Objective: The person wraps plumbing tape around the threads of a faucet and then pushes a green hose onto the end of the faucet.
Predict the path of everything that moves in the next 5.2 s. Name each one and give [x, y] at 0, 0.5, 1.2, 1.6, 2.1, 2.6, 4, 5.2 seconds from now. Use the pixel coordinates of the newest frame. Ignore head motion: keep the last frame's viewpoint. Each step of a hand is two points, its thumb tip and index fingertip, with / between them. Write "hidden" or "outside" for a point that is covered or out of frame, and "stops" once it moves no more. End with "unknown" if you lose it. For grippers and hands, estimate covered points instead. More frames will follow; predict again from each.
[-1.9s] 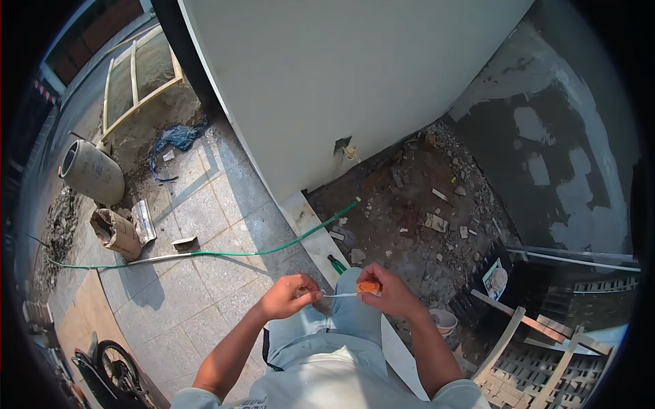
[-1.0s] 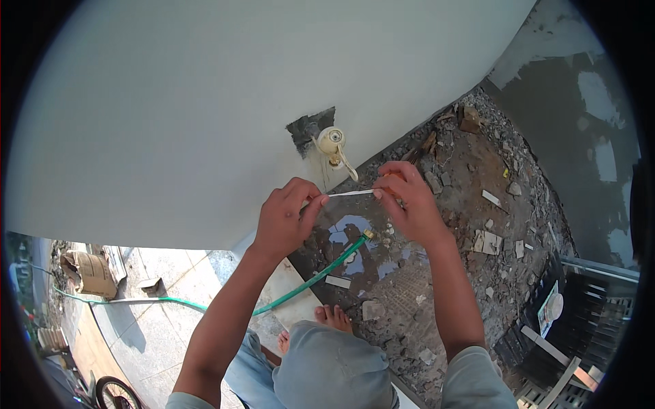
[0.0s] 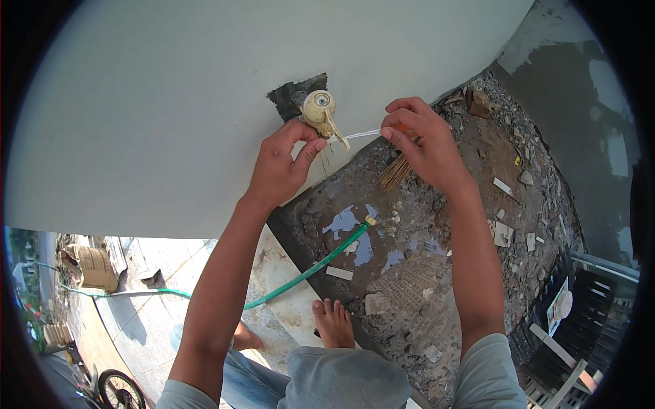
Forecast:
orange spool of white plumbing tape: [404, 129] [353, 148] [285, 176] [306, 190] [356, 217] [399, 203] [372, 95] [297, 152]
left hand: [322, 139]/[314, 138] [322, 138]/[313, 128] [291, 136]/[304, 137] [321, 133]/[336, 131] [321, 135]/[331, 124] [322, 135]/[333, 125] [318, 135]/[322, 131] [296, 153]/[292, 132]
right hand: [390, 130]/[391, 127] [322, 129]/[318, 128] [303, 149]/[277, 165] [334, 156]/[291, 186] [372, 201]/[364, 191] [408, 202]/[383, 191] [356, 94]/[367, 86] [326, 145]/[308, 147]

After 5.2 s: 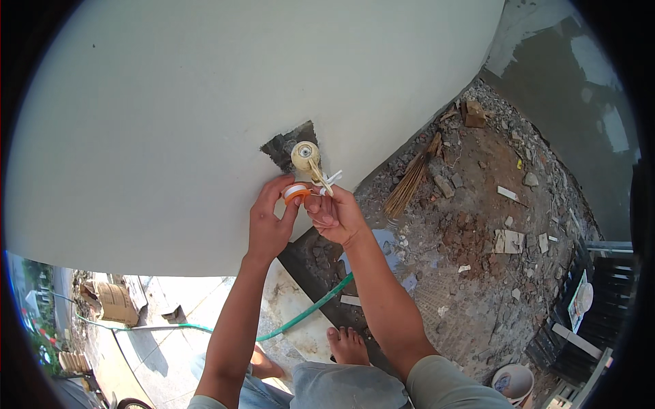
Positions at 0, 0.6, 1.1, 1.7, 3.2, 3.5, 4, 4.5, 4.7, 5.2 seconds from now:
orange spool of white plumbing tape: [296, 192] [287, 200] [292, 206] [285, 216] [336, 219] [315, 227] [299, 221] [312, 231] [351, 227] [375, 220]
left hand: [295, 194]/[290, 174] [292, 203]/[286, 192] [293, 208]/[290, 196] [287, 217]/[282, 202] [328, 223]/[327, 204] [292, 216]/[298, 204] [307, 199]/[293, 178] [312, 188]/[308, 183] [317, 189]/[315, 183] [318, 193]/[316, 189]
right hand: [323, 183]/[306, 186] [342, 174]/[319, 157] [334, 174]/[331, 174] [298, 194]/[290, 194] [344, 228]/[340, 201] [328, 233]/[319, 215] [308, 228]/[304, 210] [314, 239]/[312, 219] [350, 231]/[350, 216] [380, 215]/[376, 204]

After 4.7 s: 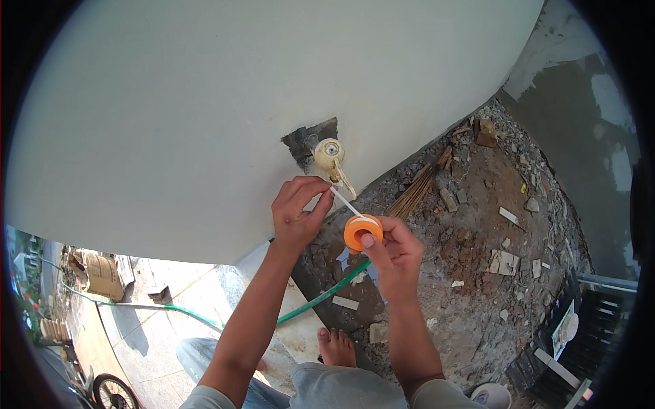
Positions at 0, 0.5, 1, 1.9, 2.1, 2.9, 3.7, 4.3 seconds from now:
orange spool of white plumbing tape: [362, 232] [386, 228] [381, 232] [372, 233] [370, 233] [361, 235] [387, 213] [398, 177]
left hand: [329, 189]/[328, 183] [331, 193]/[330, 189] [320, 187]/[318, 188] [320, 179]/[317, 179] [318, 179]/[315, 175] [324, 172]/[329, 158] [315, 181]/[317, 169] [333, 184]/[325, 173]
right hand: [361, 237]/[362, 221] [393, 224]/[388, 212] [388, 225]/[387, 212] [380, 224]/[376, 212] [379, 224]/[375, 212] [369, 227]/[364, 214] [400, 200]/[391, 191] [410, 165]/[399, 163]

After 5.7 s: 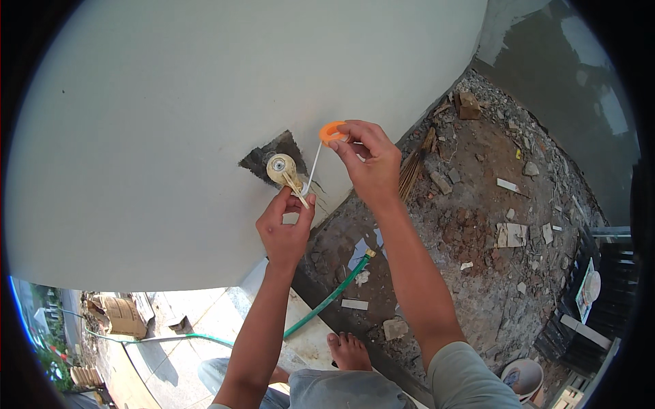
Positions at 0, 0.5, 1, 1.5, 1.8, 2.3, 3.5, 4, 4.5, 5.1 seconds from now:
orange spool of white plumbing tape: [335, 134] [347, 144] [313, 152] [296, 167] [273, 194] [282, 213] [320, 172] [311, 176] [290, 192] [268, 203]
left hand: [314, 195]/[298, 186] [305, 192]/[296, 186] [304, 179]/[296, 152] [285, 193]/[285, 179] [273, 204]/[269, 190] [295, 218]/[284, 212] [302, 197]/[296, 186] [301, 197]/[288, 179] [302, 196]/[291, 180] [286, 206]/[266, 200]
right hand: [335, 143]/[339, 126] [351, 149]/[355, 134] [318, 155]/[317, 141] [300, 175]/[296, 161] [303, 180]/[300, 175] [306, 235]/[304, 226] [324, 173]/[319, 160] [324, 159]/[307, 171] [300, 161]/[291, 176] [316, 216]/[310, 220]

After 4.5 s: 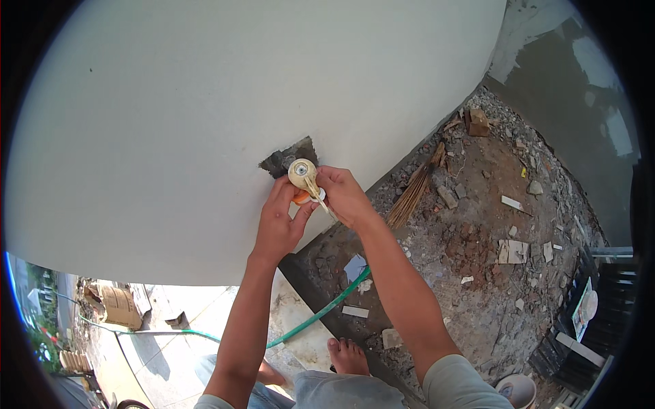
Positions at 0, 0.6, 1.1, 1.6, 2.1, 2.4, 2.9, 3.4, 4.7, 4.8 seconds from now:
orange spool of white plumbing tape: [303, 196] [282, 205] [319, 239] [358, 229] [354, 178] [325, 178] [300, 194] [295, 193] [317, 215] [319, 219]
left hand: [315, 201]/[305, 185] [299, 209]/[281, 203] [315, 236]/[309, 230] [315, 232]/[314, 213] [321, 200]/[316, 192] [310, 198]/[305, 181] [295, 194]/[291, 178] [290, 208]/[294, 192] [318, 220]/[317, 210] [319, 225]/[317, 214]
right hand: [315, 167]/[305, 180] [326, 222]/[320, 225] [330, 237]/[336, 216] [369, 230]/[362, 220] [363, 180]/[357, 170] [332, 177]/[323, 165] [294, 196]/[294, 179] [313, 206]/[326, 182] [318, 238]/[327, 207] [319, 245]/[327, 208]

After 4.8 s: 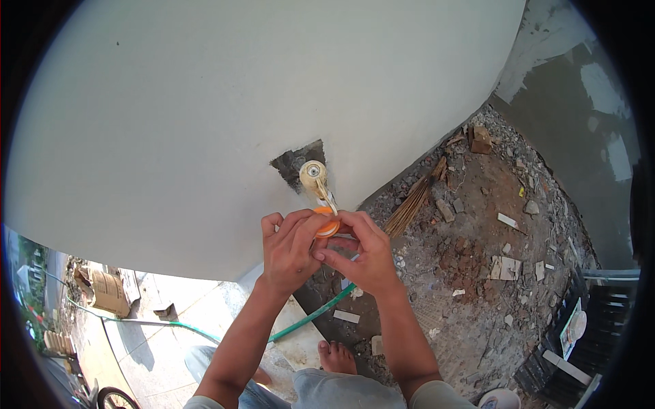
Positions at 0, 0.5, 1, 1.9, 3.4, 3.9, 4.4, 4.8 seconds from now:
orange spool of white plumbing tape: [324, 222] [349, 225] [351, 184] [309, 199] [372, 226] [353, 182] [309, 195] [307, 203]
left hand: [323, 228]/[323, 216] [333, 236]/[332, 225] [331, 203]/[323, 195] [312, 201]/[309, 188] [344, 247]/[358, 227] [324, 204]/[316, 194] [310, 197]/[303, 185] [302, 204]/[303, 190]
right hand: [322, 247]/[334, 211] [339, 233]/[346, 213] [358, 180]/[349, 171] [317, 187]/[312, 180] [359, 234]/[369, 209] [352, 185]/[349, 164] [330, 179]/[313, 176] [316, 189]/[301, 187]

